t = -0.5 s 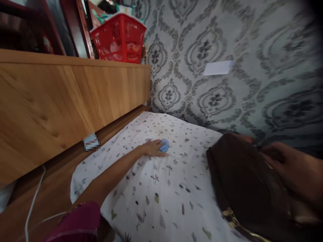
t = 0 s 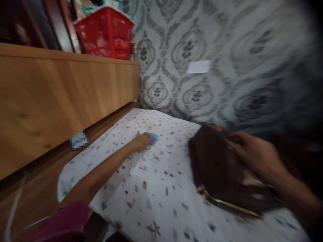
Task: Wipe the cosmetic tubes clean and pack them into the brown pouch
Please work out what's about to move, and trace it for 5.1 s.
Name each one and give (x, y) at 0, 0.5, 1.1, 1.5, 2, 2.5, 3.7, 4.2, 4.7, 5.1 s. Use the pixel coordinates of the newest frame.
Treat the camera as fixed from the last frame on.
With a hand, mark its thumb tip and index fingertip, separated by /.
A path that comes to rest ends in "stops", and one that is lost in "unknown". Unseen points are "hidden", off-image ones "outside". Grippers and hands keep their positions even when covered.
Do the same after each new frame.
brown leather pouch: hidden (230, 176) (231, 179) (244, 180) (244, 178) (238, 180) (229, 176) (224, 180) (223, 181) (226, 179)
left hand: (148, 143)/(155, 141) (205, 144)/(202, 130) (228, 145)/(221, 131) (243, 164)/(236, 141) (255, 177)/(247, 152) (248, 145)/(240, 145) (222, 122)/(216, 127) (221, 120)/(214, 126) (219, 122)/(214, 122) (226, 122)/(218, 121)

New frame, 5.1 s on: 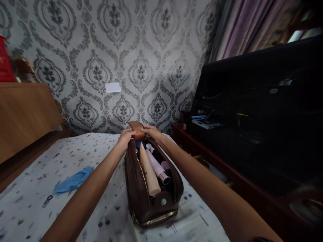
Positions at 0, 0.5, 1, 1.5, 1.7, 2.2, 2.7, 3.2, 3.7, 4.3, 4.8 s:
left hand: (138, 131)/(134, 132) (137, 130)/(135, 130) (139, 132)/(138, 131) (142, 132)/(143, 128) (142, 138)/(148, 132) (143, 151)/(151, 142) (151, 187)/(158, 164) (155, 195)/(167, 174) (129, 158)/(128, 142) (141, 153)/(139, 139) (147, 156)/(143, 144)
right hand: (140, 127)/(140, 127) (141, 128)/(146, 127) (146, 124)/(144, 125) (147, 130)/(147, 128) (149, 136)/(151, 135) (153, 152)/(150, 145) (163, 166)/(158, 156) (173, 173)/(162, 157) (166, 187)/(163, 165) (167, 183)/(157, 166) (138, 193)/(151, 166)

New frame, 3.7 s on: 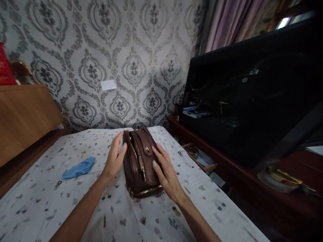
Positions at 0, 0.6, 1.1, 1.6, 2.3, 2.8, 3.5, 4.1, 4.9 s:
left hand: (124, 144)/(123, 132) (134, 140)/(133, 130) (140, 142)/(137, 133) (126, 126)/(128, 132) (131, 128)/(130, 129) (131, 125)/(130, 125) (142, 124)/(140, 124) (141, 122)/(140, 122) (130, 124)/(129, 127)
right hand: (154, 163)/(151, 147) (155, 162)/(147, 149) (132, 170)/(142, 149) (136, 168)/(140, 152) (136, 168)/(140, 152) (136, 169)/(141, 152) (136, 170)/(140, 152) (134, 171)/(140, 151) (133, 170)/(140, 152)

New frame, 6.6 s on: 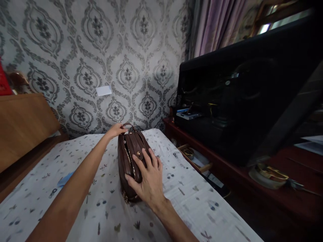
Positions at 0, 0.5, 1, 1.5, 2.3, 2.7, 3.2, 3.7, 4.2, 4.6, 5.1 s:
left hand: (128, 131)/(124, 132) (127, 131)/(124, 132) (136, 131)/(133, 129) (138, 129)/(133, 130) (126, 132)/(121, 136) (126, 135)/(124, 139) (138, 133)/(134, 133) (138, 131)/(134, 134) (127, 134)/(122, 137) (125, 135)/(121, 140) (127, 140)/(124, 145)
right hand: (128, 173)/(133, 156) (129, 173)/(133, 156) (128, 173)/(133, 157) (127, 174)/(133, 157) (130, 173)/(133, 156) (133, 171)/(134, 156) (132, 171)/(139, 153) (130, 171)/(139, 153) (131, 172)/(140, 153) (136, 169)/(140, 153) (134, 169)/(140, 153)

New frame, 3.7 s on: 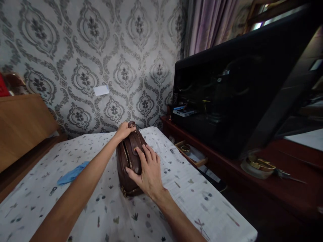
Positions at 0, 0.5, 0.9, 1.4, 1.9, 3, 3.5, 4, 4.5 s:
left hand: (135, 128)/(131, 131) (124, 132)/(120, 135) (122, 133)/(119, 138) (124, 137)/(121, 142) (135, 132)/(134, 133) (125, 136)/(122, 136) (137, 137)/(138, 130) (137, 131)/(135, 135) (140, 133)/(136, 138)
right hand: (127, 167)/(136, 149) (128, 167)/(137, 149) (133, 164)/(137, 149) (131, 165)/(137, 149) (134, 164)/(136, 150) (132, 166)/(134, 151) (131, 167)/(135, 152) (134, 167)/(142, 152) (133, 167)/(142, 152)

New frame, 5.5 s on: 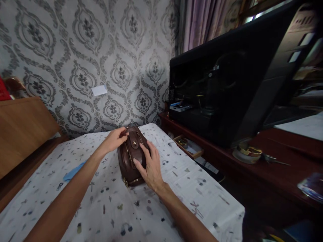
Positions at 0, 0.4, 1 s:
left hand: (128, 136)/(128, 137) (141, 131)/(137, 135) (142, 133)/(136, 137)

